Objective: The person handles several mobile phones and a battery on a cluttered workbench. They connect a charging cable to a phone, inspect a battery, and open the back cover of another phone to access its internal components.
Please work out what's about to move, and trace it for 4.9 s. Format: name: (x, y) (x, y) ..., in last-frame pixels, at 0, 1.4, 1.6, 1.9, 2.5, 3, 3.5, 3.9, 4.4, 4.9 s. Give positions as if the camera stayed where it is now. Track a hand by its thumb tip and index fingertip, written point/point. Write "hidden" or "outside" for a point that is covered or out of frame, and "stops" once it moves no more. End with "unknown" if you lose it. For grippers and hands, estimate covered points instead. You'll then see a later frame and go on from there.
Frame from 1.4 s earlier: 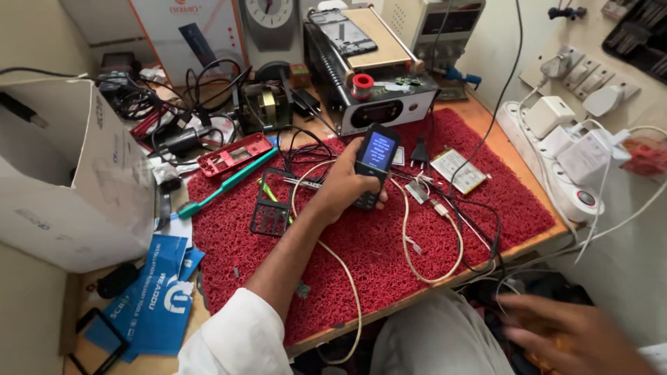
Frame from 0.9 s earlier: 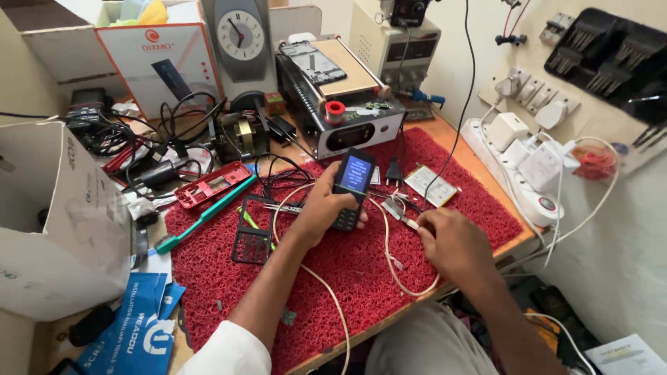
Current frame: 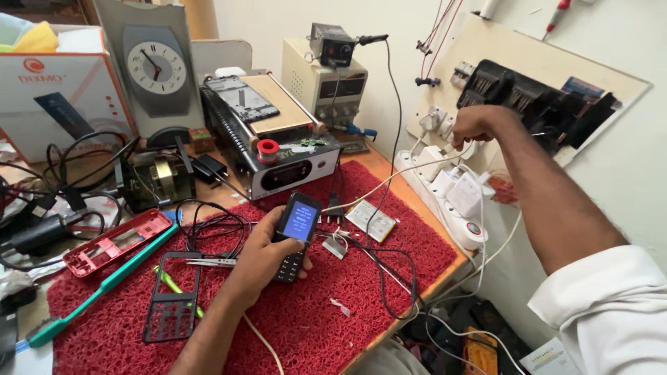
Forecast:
black keypad phone: (295, 235) (296, 227) (294, 228) (278, 229) (226, 219) (256, 229) (272, 244) (234, 225) (232, 232) (237, 233)
white charging cable: (261, 335) (260, 330) (278, 337) (278, 337) (278, 337) (337, 208) (355, 218) (399, 264) (367, 269) (368, 275)
left hand: (301, 243)/(301, 216) (301, 234)/(304, 209) (298, 235)/(299, 207) (279, 221)/(286, 210) (194, 197)/(246, 220) (246, 202)/(276, 227) (278, 217)/(280, 232) (206, 199)/(244, 217) (196, 207)/(252, 223) (201, 208)/(264, 219)
right hand: (457, 149)/(464, 148) (453, 138)/(460, 142) (448, 139)/(456, 144) outside outside/(193, 365) (165, 303)/(158, 281) (258, 289)/(251, 270) (318, 313)/(314, 297) (275, 287)/(280, 270) (278, 282)/(282, 267)

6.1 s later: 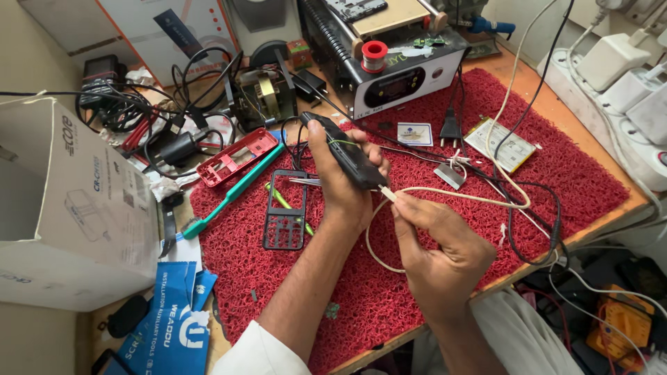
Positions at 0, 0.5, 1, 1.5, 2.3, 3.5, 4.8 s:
black keypad phone: (347, 153) (348, 153) (351, 156) (354, 156) (417, 151) (427, 179) outside
white charging cable: (511, 205) (513, 207) (518, 205) (517, 205) (518, 213) (522, 218) (617, 249)
left hand: (306, 129)/(361, 139) (308, 128)/(360, 141) (317, 126)/(352, 147) (325, 124)/(353, 157) (426, 161)/(416, 136) (409, 151)/(418, 181) (438, 167)/(428, 166)
right hand: (398, 210)/(400, 198) (401, 210)/(403, 196) (401, 210)/(403, 196) (400, 211)/(400, 198) (415, 198)/(409, 175) (443, 203)/(414, 180) outside

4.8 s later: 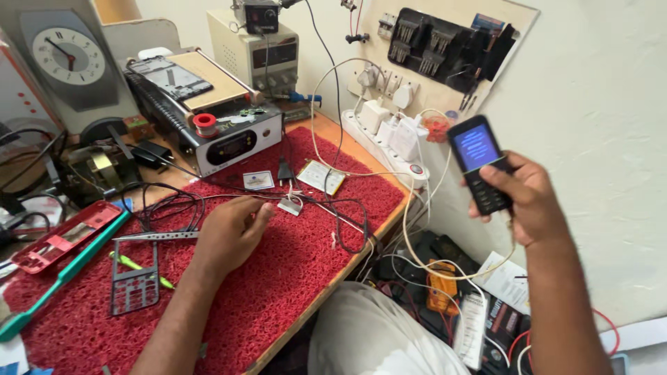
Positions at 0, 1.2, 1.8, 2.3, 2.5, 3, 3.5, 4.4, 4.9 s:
black keypad phone: (482, 165) outside outside outside outside outside (342, 361) (341, 315) (365, 173)
white charging cable: (409, 240) (367, 266) (372, 266) (374, 266) (375, 265) (376, 264) (367, 262) (368, 253) (368, 233)
left hand: (270, 209)/(265, 210) (268, 217)/(260, 224) (270, 219)/(262, 226) (269, 218)/(261, 228) (269, 218)/(262, 228) (270, 218)/(261, 228) (270, 218)/(260, 227) (268, 214)/(258, 222) (263, 213)/(253, 223)
right hand: (488, 172)/(478, 164) outside/(323, 350) outside/(340, 349) outside/(341, 350) outside/(341, 349) outside/(346, 347) (375, 357)/(326, 342) (367, 300)/(334, 289) (366, 166)/(364, 159)

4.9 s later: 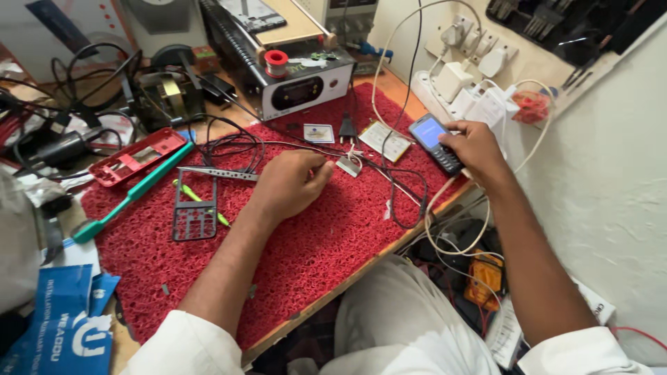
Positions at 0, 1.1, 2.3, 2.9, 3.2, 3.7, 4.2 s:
flat white phone battery: (385, 140) (385, 140) (336, 166) (332, 171) (330, 172) (325, 168) (324, 166)
left hand: (332, 167)/(318, 175) (334, 166)/(321, 174) (333, 157)/(333, 148) (329, 159)/(335, 161) (329, 159)/(326, 158) (327, 155)/(313, 161) (329, 166)/(323, 155)
right hand: (440, 137)/(438, 130) (378, 137)/(376, 130) (358, 151)/(359, 137) (334, 171)/(329, 174) (332, 172)/(329, 173) (324, 166)/(327, 165) (328, 171)/(327, 157)

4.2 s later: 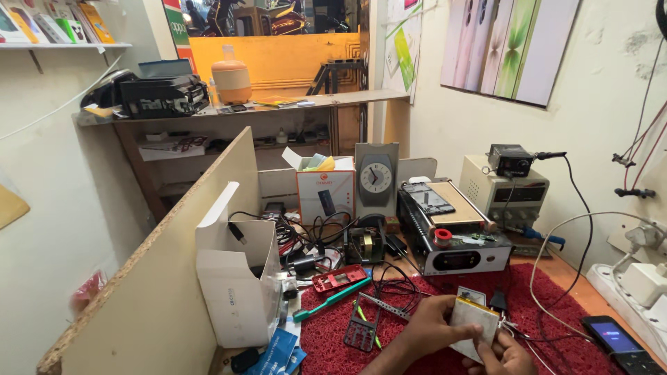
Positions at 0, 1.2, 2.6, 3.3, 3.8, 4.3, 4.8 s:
flat white phone battery: (473, 327) (478, 329) (482, 313) (468, 322) (473, 336) (476, 335) (475, 322)
left hand: (477, 327)/(473, 316) (468, 315)/(478, 321) (476, 319)/(470, 302) (470, 313)/(475, 314) (477, 327)/(484, 328) (475, 324)/(483, 326) (475, 315)/(481, 323)
right hand: (477, 336)/(477, 322) (490, 341)/(483, 334) (477, 334)/(480, 316) (483, 330)/(477, 327) (493, 331)/(468, 344) (487, 331)/(468, 341) (478, 333)/(471, 332)

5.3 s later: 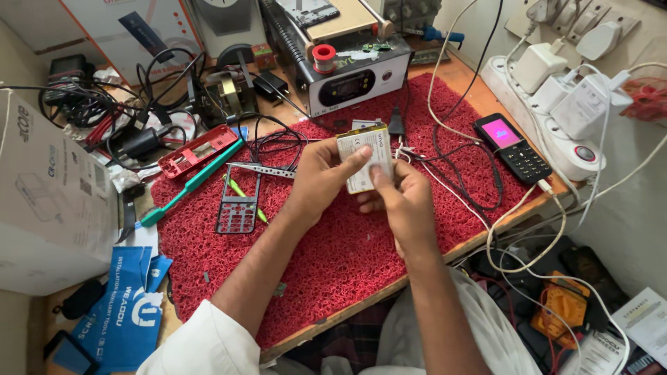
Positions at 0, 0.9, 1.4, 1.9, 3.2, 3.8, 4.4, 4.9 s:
flat white phone battery: (366, 159) (377, 155) (368, 150) (363, 149) (370, 151) (364, 154) (363, 173) (367, 169)
left hand: (367, 151)/(372, 154) (360, 147)/(373, 152) (352, 143)/(362, 143) (348, 142)/(346, 121) (340, 139)/(341, 112) (351, 150)/(344, 119) (369, 175)/(374, 152) (369, 183)/(377, 149)
right hand: (375, 168)/(365, 170) (403, 159)/(388, 161) (387, 168)/(381, 156) (376, 174)/(377, 157) (364, 178)/(390, 142) (378, 170)/(390, 147) (372, 174)/(383, 157) (389, 164)/(390, 156)

